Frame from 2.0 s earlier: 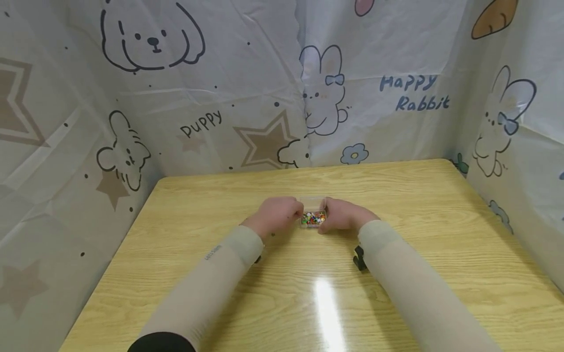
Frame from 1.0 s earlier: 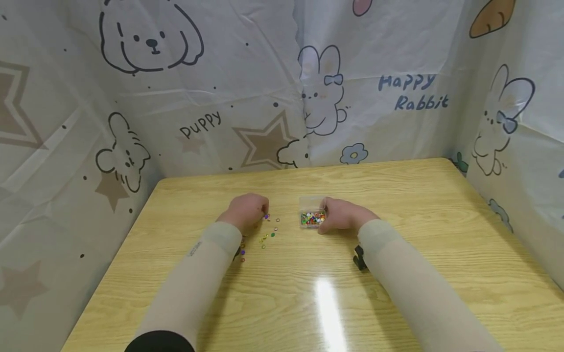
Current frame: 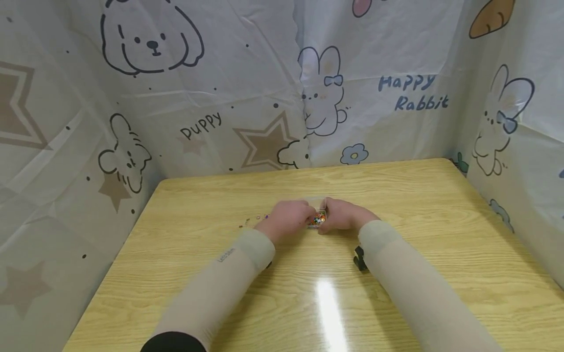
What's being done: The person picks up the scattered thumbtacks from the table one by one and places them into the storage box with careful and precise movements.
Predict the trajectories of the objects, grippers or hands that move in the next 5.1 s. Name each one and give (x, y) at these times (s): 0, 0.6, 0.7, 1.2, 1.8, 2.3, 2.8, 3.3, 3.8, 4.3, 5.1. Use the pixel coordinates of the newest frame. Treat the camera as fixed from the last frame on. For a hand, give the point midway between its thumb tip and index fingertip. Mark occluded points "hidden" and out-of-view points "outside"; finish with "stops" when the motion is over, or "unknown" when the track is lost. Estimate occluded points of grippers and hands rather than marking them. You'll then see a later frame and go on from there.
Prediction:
small thumbtack: hidden hidden hidden (266, 213) (279, 209) (307, 218) hidden hidden hidden hidden hidden
purple thumbtack: (267, 217) (267, 217) (267, 217) (267, 217) hidden hidden hidden (269, 213) (272, 213) (290, 212) hidden
left hand: (303, 219) (268, 202) (262, 203) (258, 213) (272, 212) (294, 218) (276, 207) (264, 210) (264, 211) (282, 214) (300, 215)

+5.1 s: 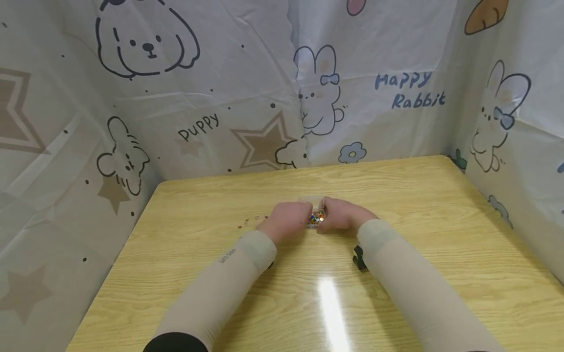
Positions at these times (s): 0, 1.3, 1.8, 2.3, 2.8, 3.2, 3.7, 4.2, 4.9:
small thumbtack: (265, 217) hidden (268, 217) (272, 209) (308, 218) hidden hidden hidden hidden
small metallic thumbtack: (256, 218) (256, 218) (256, 218) (256, 218) (256, 218) (256, 218) (256, 216) (256, 215) (277, 213)
left hand: (299, 215) (259, 211) (260, 214) (266, 210) (298, 218) (299, 218) (262, 200) (251, 214) (269, 214)

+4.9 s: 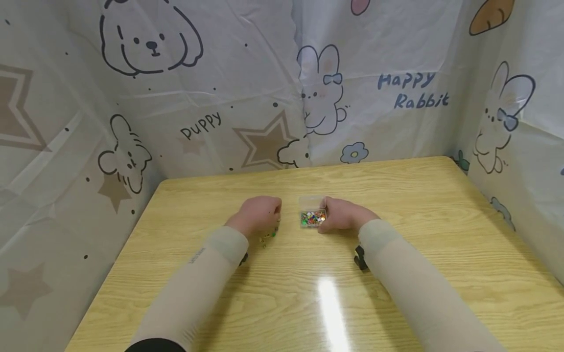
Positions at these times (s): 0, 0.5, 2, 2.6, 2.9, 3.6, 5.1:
small metallic thumbtack: (279, 212) (307, 217) hidden hidden hidden hidden hidden
gold thumbtack: (248, 220) (248, 220) (249, 214) (258, 208) (283, 210) (309, 216) hidden
left hand: (271, 213) (298, 216) (243, 213) (252, 210) (275, 211) (297, 217) (241, 220)

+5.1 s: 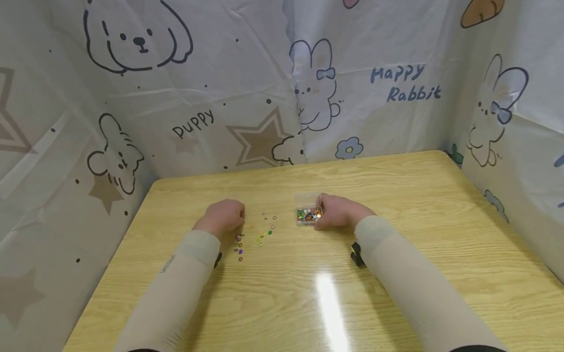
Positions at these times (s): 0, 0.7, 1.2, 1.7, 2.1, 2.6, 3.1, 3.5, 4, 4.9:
orange thumbtack: (242, 216) (267, 209) (298, 212) hidden hidden hidden hidden hidden hidden hidden
dark thumbtack: (236, 225) (236, 225) (236, 225) (236, 225) (236, 225) (237, 223) (238, 221) (239, 219) (258, 210) hidden
left hand: (236, 219) (262, 211) (290, 213) (294, 218) (297, 215) (288, 212) (249, 208) (232, 221) (253, 214) (301, 215)

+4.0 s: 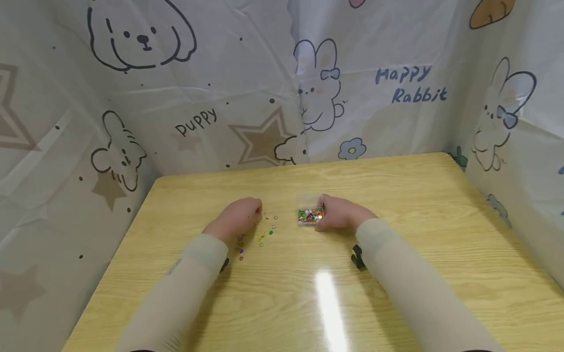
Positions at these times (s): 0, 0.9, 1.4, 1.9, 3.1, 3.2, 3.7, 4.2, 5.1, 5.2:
yellow thumbtack: (253, 225) (253, 225) (253, 225) (253, 225) (296, 212) (303, 213) hidden hidden hidden hidden
left hand: (255, 214) (303, 216) (284, 210) (252, 214) (290, 212) (295, 212) (300, 217) (299, 219) (264, 205) (262, 207)

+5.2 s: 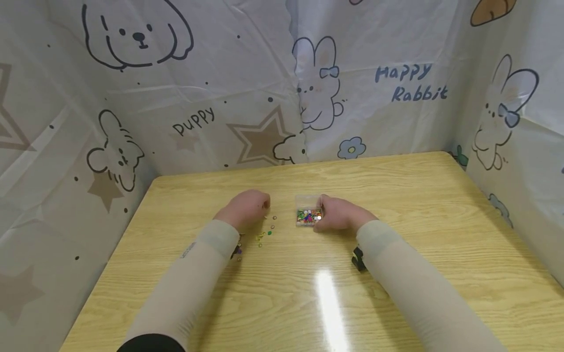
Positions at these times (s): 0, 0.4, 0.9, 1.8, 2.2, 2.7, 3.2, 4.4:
gold thumbtack: (264, 212) (264, 211) (286, 209) hidden hidden hidden hidden hidden
small metallic thumbtack: (265, 218) (265, 218) hidden hidden hidden (267, 214) (301, 213) hidden
left hand: (261, 208) (256, 210) (279, 212) (274, 208) (265, 212) (261, 213) (292, 212) (269, 214)

